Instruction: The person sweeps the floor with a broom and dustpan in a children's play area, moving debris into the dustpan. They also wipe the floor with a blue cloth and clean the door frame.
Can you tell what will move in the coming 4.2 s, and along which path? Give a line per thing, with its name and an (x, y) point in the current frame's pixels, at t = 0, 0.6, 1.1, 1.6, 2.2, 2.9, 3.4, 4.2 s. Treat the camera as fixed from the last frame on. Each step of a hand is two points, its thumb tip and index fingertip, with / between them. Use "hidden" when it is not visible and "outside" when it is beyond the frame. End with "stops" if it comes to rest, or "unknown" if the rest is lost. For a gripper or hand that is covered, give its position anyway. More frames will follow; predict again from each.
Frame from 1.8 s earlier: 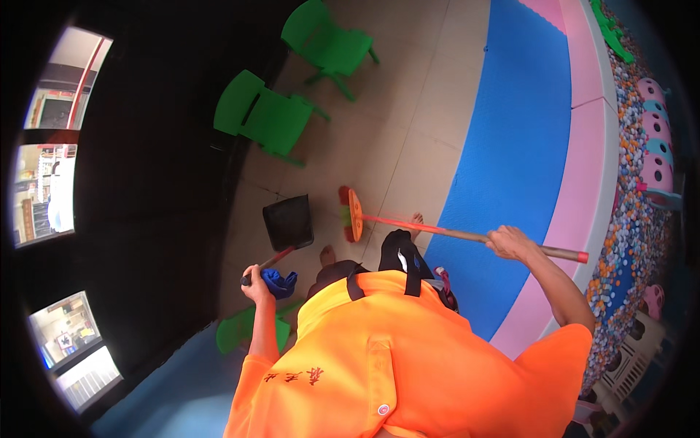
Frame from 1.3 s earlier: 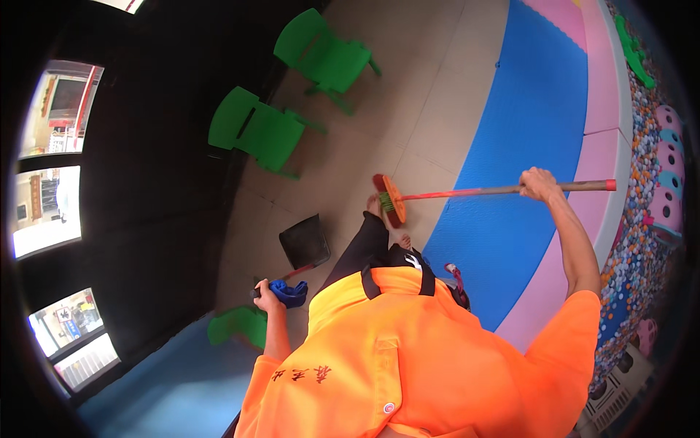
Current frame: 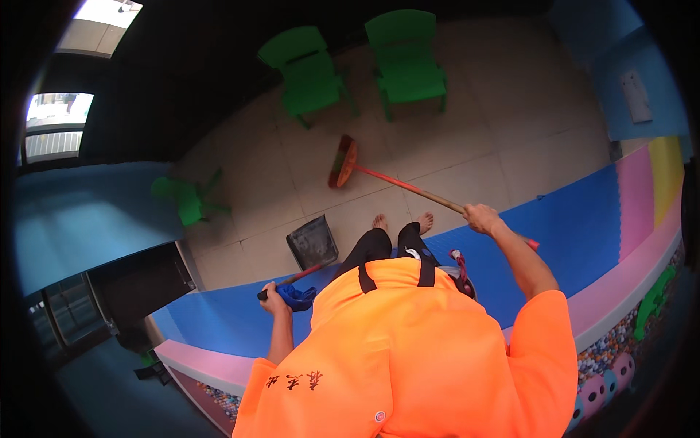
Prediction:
orange broom with long handle: (405, 185) (519, 230) (480, 217) (561, 242) (561, 240) (529, 250) (558, 215) (585, 123)
black dustpan with long red handle: (313, 244) (338, 209) (356, 210) (419, 195) (468, 187) (465, 187) (483, 153) (521, 74)
blue cloth: (296, 297) (304, 263) (318, 259) (374, 254) (437, 220) (435, 212) (452, 180) (505, 97)
left hand: (272, 283)/(271, 283) (290, 242)/(291, 242) (307, 236)/(307, 235) (371, 228)/(368, 228) (450, 202)/(448, 198) (449, 192)/(446, 189) (461, 156)/(456, 155) (500, 76)/(496, 78)
right hand: (466, 216)/(469, 213) (568, 293)/(569, 290) (527, 262)/(527, 256) (598, 289)/(598, 286) (551, 303)/(552, 301) (512, 352)/(510, 341) (545, 297)/(545, 290) (605, 196)/(602, 193)

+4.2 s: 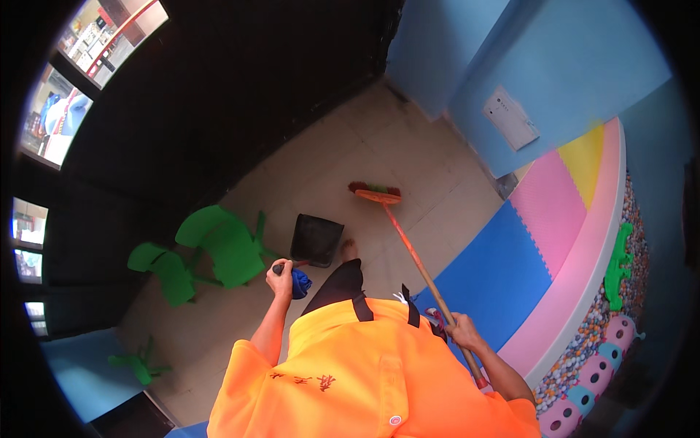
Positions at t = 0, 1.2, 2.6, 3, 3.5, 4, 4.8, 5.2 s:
orange broom with long handle: (412, 252) (412, 108) (362, 148) (375, 181) (307, 170) (335, 177) (448, 167) (430, 123)
black dustpan with long red handle: (316, 241) (297, 221) (283, 237) (287, 236) (282, 244) (283, 252) (330, 181) (347, 157)
blue cloth: (300, 283) (310, 257) (305, 273) (303, 272) (301, 286) (303, 289) (320, 239) (316, 213)
left hand: (288, 263)/(287, 265) (285, 246)/(285, 248) (281, 263)/(282, 266) (279, 264)/(280, 266) (278, 277)/(279, 278) (281, 279)/(282, 281) (302, 218)/(302, 221) (306, 189)/(304, 192)
right hand: (448, 329)/(448, 322) (457, 135)/(449, 130) (434, 177)/(423, 168) (435, 201)/(427, 193) (397, 172)/(383, 163) (430, 168)/(416, 162) (539, 202)/(533, 195) (479, 165)/(475, 156)

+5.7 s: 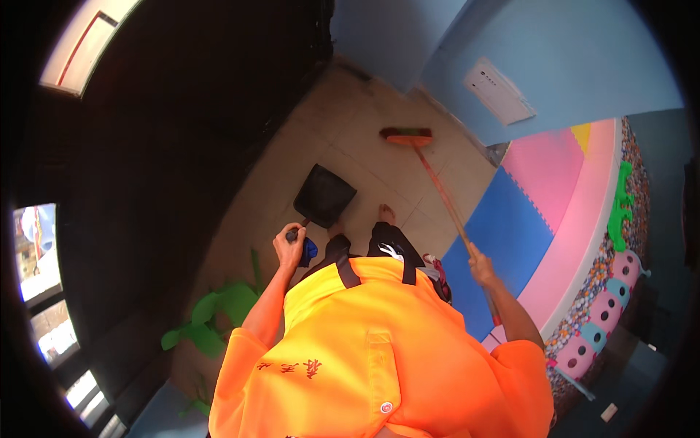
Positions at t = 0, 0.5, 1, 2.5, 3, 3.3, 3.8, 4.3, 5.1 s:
orange broom with long handle: (443, 197) (426, 264) (470, 272) (404, 258) (484, 284) (508, 288) (548, 261) (577, 227) (601, 167)
black dustpan with long red handle: (324, 197) (352, 191) (363, 203) (348, 197) (428, 208) (487, 210) (541, 209) (562, 189) (561, 173)
blue cloth: (308, 252) (319, 229) (334, 230) (316, 219) (390, 209) (453, 209) (523, 202) (548, 188) (561, 204)
left hand: (302, 228)/(299, 228) (325, 209)/(323, 207) (343, 210)/(341, 207) (328, 199)/(325, 198) (406, 191)/(402, 188) (470, 193)/(466, 189) (535, 192)/(531, 189) (554, 177)/(550, 175) (558, 188)/(556, 188)
right hand: (472, 261)/(473, 244) (442, 352)/(447, 339) (462, 324)/(470, 311) (406, 358)/(410, 336) (452, 355)/(459, 338) (475, 353)/(485, 337) (526, 322)/(532, 310) (573, 284)/(575, 273) (618, 207)/(613, 193)

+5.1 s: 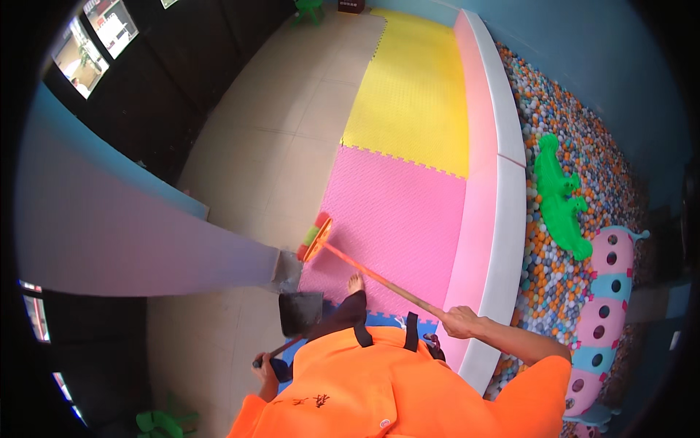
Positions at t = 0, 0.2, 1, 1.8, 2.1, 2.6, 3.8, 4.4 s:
orange broom with long handle: (372, 275) (363, 258) (373, 111) (361, 75) (355, 61) (379, 57) (425, 30) (437, 30)
black dustpan with long red handle: (301, 314) (307, 312) (336, 220) (314, 109) (318, 91) (329, 72) (363, 37) (362, 41)
blue cloth: (280, 370) (293, 373) (338, 302) (292, 151) (293, 121) (303, 93) (338, 46) (333, 49)
left hand: (267, 354)/(267, 353) (278, 359)/(278, 359) (316, 275)/(314, 277) (283, 122)/(284, 123) (286, 94)/(286, 96) (299, 71)/(299, 73) (338, 31)/(335, 35) (335, 35)/(332, 37)
right hand: (450, 325)/(428, 303) (440, 288)/(419, 271) (413, 121)/(396, 116) (399, 92)/(390, 88) (380, 74)/(371, 71) (411, 69)/(403, 66) (426, 29)/(429, 35) (431, 28)/(436, 34)

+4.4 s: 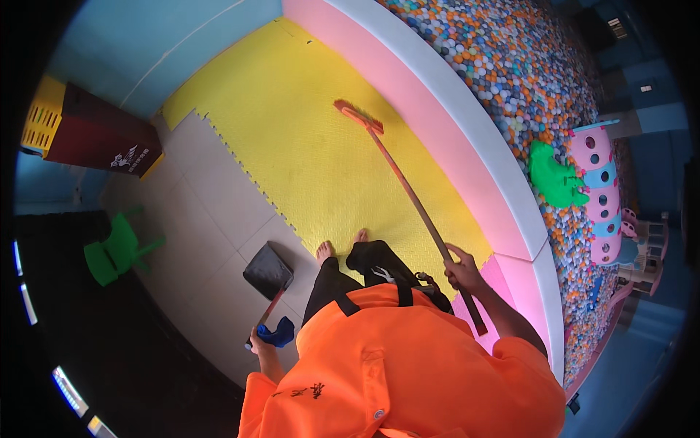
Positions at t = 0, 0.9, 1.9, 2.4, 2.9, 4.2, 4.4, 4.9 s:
orange broom with long handle: (413, 197) (454, 170) (458, 195) (453, 193) (456, 193) (477, 175) stops
blue cloth: (278, 333) (283, 235) (351, 118) (406, 133) (402, 123) stops
left hand: (253, 327)/(254, 330) (278, 202)/(285, 205) (379, 93)/(384, 94) (429, 104)/(432, 104) (354, 123)/(357, 126) (341, 101)/(344, 103) (338, 101)/(341, 103) (326, 94)/(328, 96)
right hand: (446, 261)/(446, 245) (481, 220)/(476, 211) (470, 275)/(469, 269) (464, 277)/(462, 272) (471, 268)/(470, 263) (504, 213)/(497, 215) stops

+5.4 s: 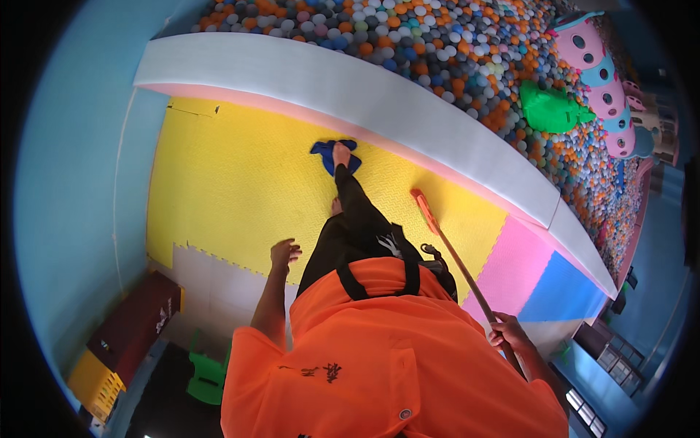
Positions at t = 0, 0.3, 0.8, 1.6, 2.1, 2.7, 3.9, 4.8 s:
orange broom with long handle: (462, 266) (469, 272) (473, 260) (404, 194) (340, 194) (315, 186) (238, 189) (180, 242)
left hand: (289, 243)/(293, 239) (273, 222)/(276, 216) (294, 270)/(297, 264) (281, 289)/(281, 280) (228, 298)/(229, 290) (267, 331)/(267, 325) (265, 316)/(266, 309) (333, 348)/(331, 342)
right hand: (493, 326)/(489, 313) (496, 326)/(493, 312) (504, 309)/(500, 299) (463, 253)/(465, 250) (407, 236)/(411, 231) (352, 186)/(355, 183) (292, 173)/(292, 159) (183, 240)/(182, 224)

